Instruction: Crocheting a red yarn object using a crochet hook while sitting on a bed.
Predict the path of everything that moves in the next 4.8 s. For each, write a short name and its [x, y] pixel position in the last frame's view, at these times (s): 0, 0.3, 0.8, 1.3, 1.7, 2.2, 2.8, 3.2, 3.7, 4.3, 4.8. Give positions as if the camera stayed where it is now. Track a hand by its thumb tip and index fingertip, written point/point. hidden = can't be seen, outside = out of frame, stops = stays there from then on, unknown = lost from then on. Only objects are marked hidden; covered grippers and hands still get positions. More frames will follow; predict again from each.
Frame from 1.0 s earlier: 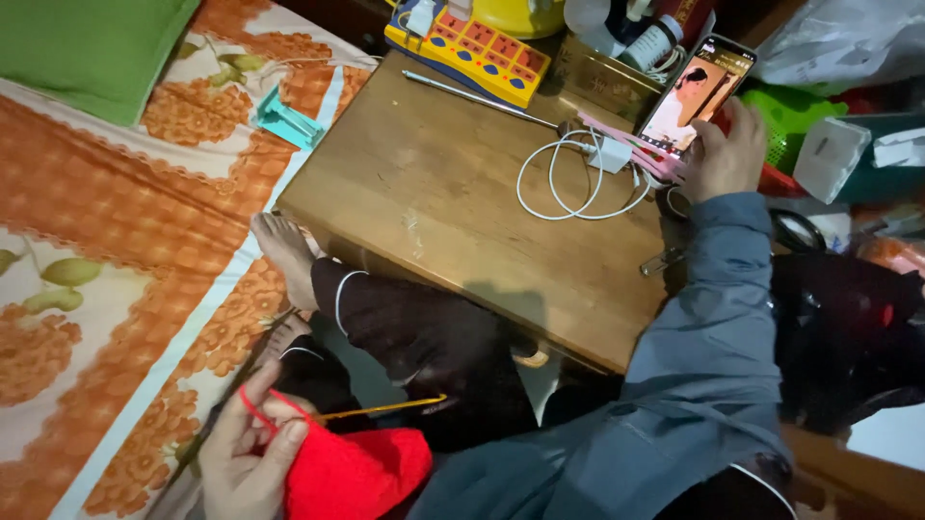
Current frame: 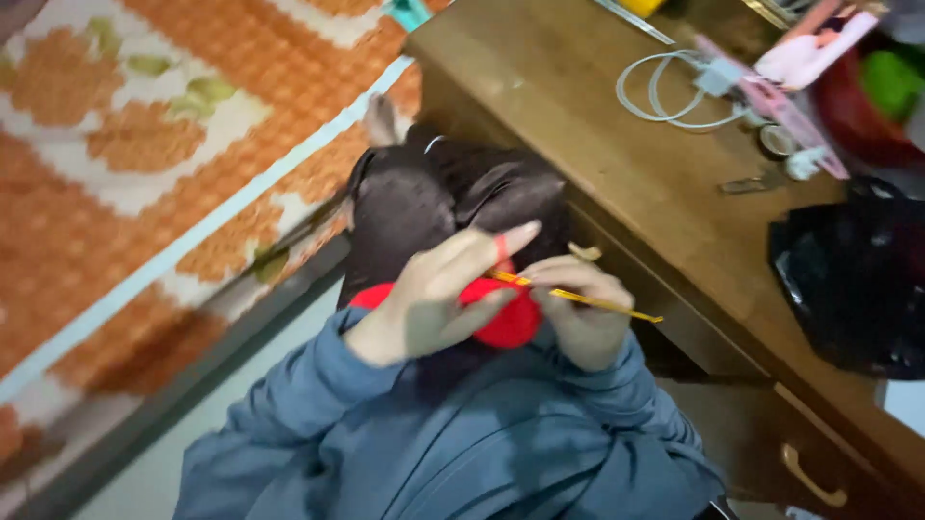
red crochet piece: [504, 313] [527, 310] [534, 321] [536, 330] [537, 332] [540, 327] [540, 314] [543, 318] [554, 311] [559, 303] [539, 329]
gold crochet hook: [578, 298] [597, 292] [616, 284] [633, 301] [644, 304] [639, 336] [601, 346] [638, 347] [624, 285] [637, 294] [650, 302]
left hand: [516, 286]/[533, 230] [527, 293]/[549, 208] [532, 304]/[546, 230] [525, 310]/[540, 242] [527, 309]/[540, 245] [525, 294]/[550, 256] [546, 291]/[518, 206] [540, 289]/[528, 210] [545, 280]/[554, 235] [550, 277]/[550, 248] [556, 300]/[551, 225]
right hand: [529, 289]/[528, 281] [550, 286]/[555, 279] [570, 285]/[581, 284] [576, 300]/[587, 294] [584, 300]/[596, 297] [565, 298]/[574, 304] [555, 312]/[558, 297] [584, 329]/[576, 308] [598, 282]/[583, 273] [603, 255]/[595, 240] [601, 293]/[592, 284]

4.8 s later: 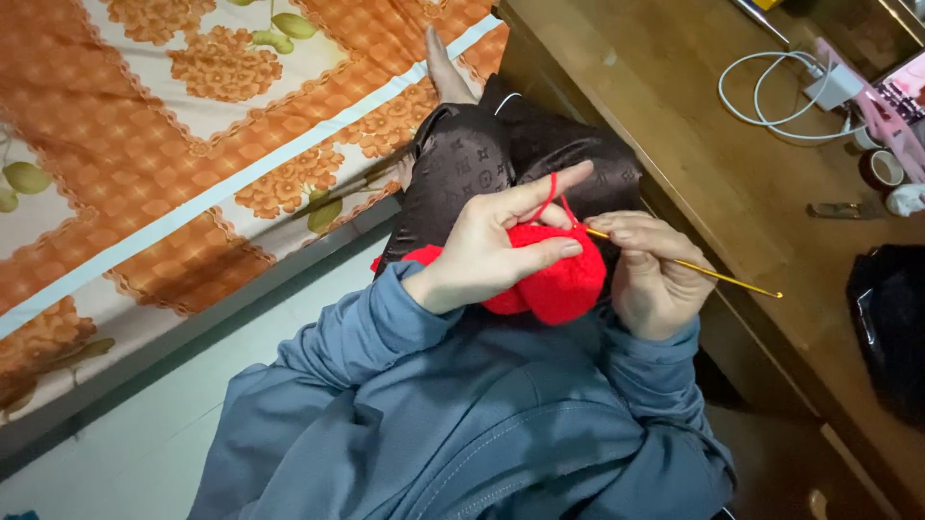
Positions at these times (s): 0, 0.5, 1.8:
red crochet piece: [559, 277] [542, 287] [561, 291]
gold crochet hook: [676, 261] [700, 265] [649, 244]
left hand: [580, 250]/[584, 171] [565, 259]/[600, 191] [551, 263]/[589, 190]
right hand: [626, 248]/[617, 241] [651, 260]/[627, 256] [620, 248]/[612, 250]

